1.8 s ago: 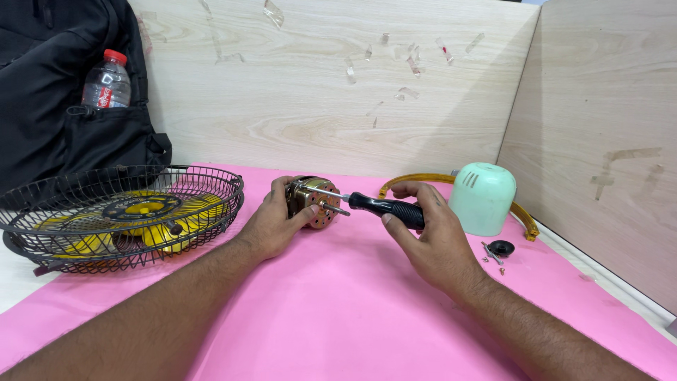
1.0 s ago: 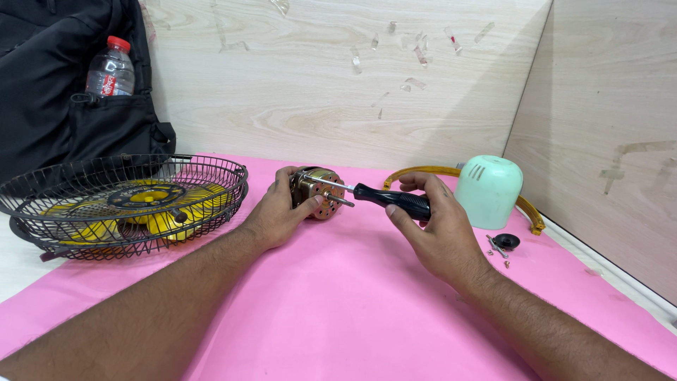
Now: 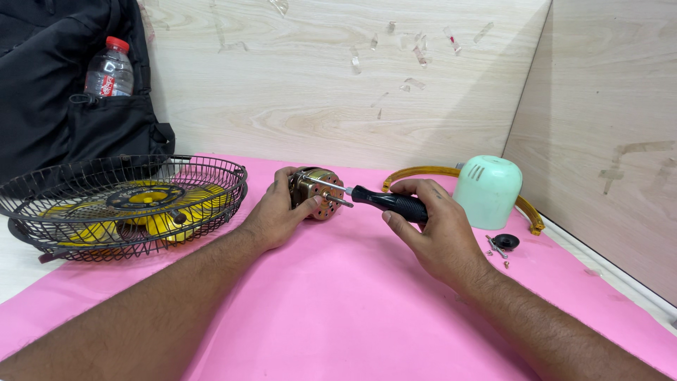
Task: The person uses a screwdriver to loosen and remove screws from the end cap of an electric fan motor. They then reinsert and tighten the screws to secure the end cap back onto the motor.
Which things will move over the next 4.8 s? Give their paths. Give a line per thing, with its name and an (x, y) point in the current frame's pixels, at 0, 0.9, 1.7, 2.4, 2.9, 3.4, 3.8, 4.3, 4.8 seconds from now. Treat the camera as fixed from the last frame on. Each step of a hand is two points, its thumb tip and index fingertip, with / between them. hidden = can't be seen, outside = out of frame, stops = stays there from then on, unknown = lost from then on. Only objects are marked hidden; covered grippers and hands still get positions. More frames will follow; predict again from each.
right hand: (388, 214)/(396, 191) (392, 214)/(398, 188) (395, 204)/(392, 186) (401, 199)/(399, 198) (391, 217)/(401, 191) (400, 206)/(403, 200) (393, 215)/(403, 194) (397, 197)/(404, 191) (393, 204)/(407, 189)

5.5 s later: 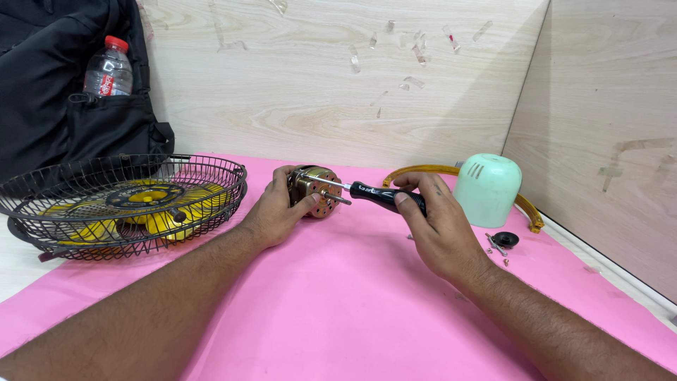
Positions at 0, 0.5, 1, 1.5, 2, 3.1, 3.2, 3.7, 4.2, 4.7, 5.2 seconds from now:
right hand: (398, 196)/(397, 186) (387, 203)/(392, 179) (394, 199)/(393, 183) (384, 211)/(389, 186) (394, 203)/(399, 182) (398, 201)/(403, 181) (395, 199)/(401, 183) (394, 199)/(394, 183) (398, 203)/(402, 177) (393, 211)/(395, 189) (400, 203)/(407, 175)

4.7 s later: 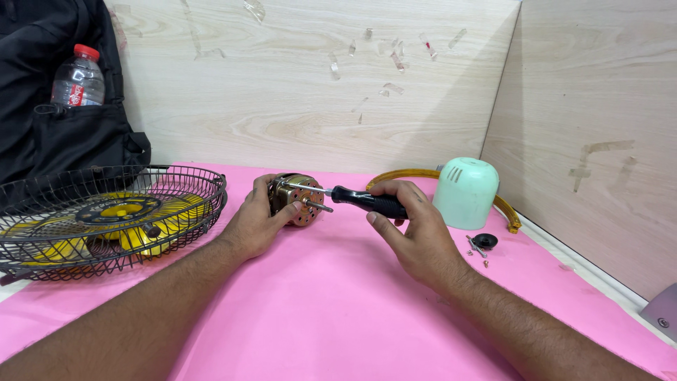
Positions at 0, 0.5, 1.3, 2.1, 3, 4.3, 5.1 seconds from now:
right hand: (371, 217)/(373, 195) (378, 208)/(384, 180) (384, 203)/(376, 188) (379, 213)/(373, 190) (376, 209)/(377, 189) (378, 216)/(369, 192) (382, 205)/(384, 179)

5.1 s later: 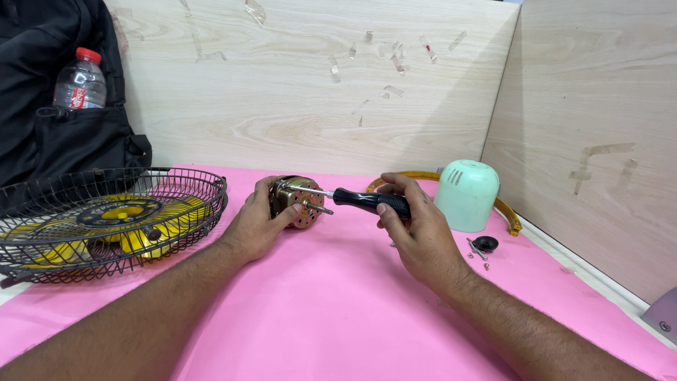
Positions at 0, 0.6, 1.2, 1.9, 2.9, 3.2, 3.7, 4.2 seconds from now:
black-handled screwdriver: (358, 200) (357, 200) (360, 199) (362, 200) (363, 201) (362, 202) (360, 203) (374, 197)
left hand: (297, 206)/(273, 181) (298, 206)/(274, 181) (299, 208)/(275, 179) (302, 210)/(271, 187) (271, 186)/(273, 187) (271, 186)/(273, 191) (263, 178)/(259, 183) (275, 188)/(273, 185)
right hand: (382, 208)/(385, 182) (375, 218)/(374, 198) (378, 217)/(380, 198) (381, 218)/(383, 199) (382, 217)/(384, 199) (380, 218)/(382, 200) (380, 218)/(380, 199) (395, 206)/(399, 187)

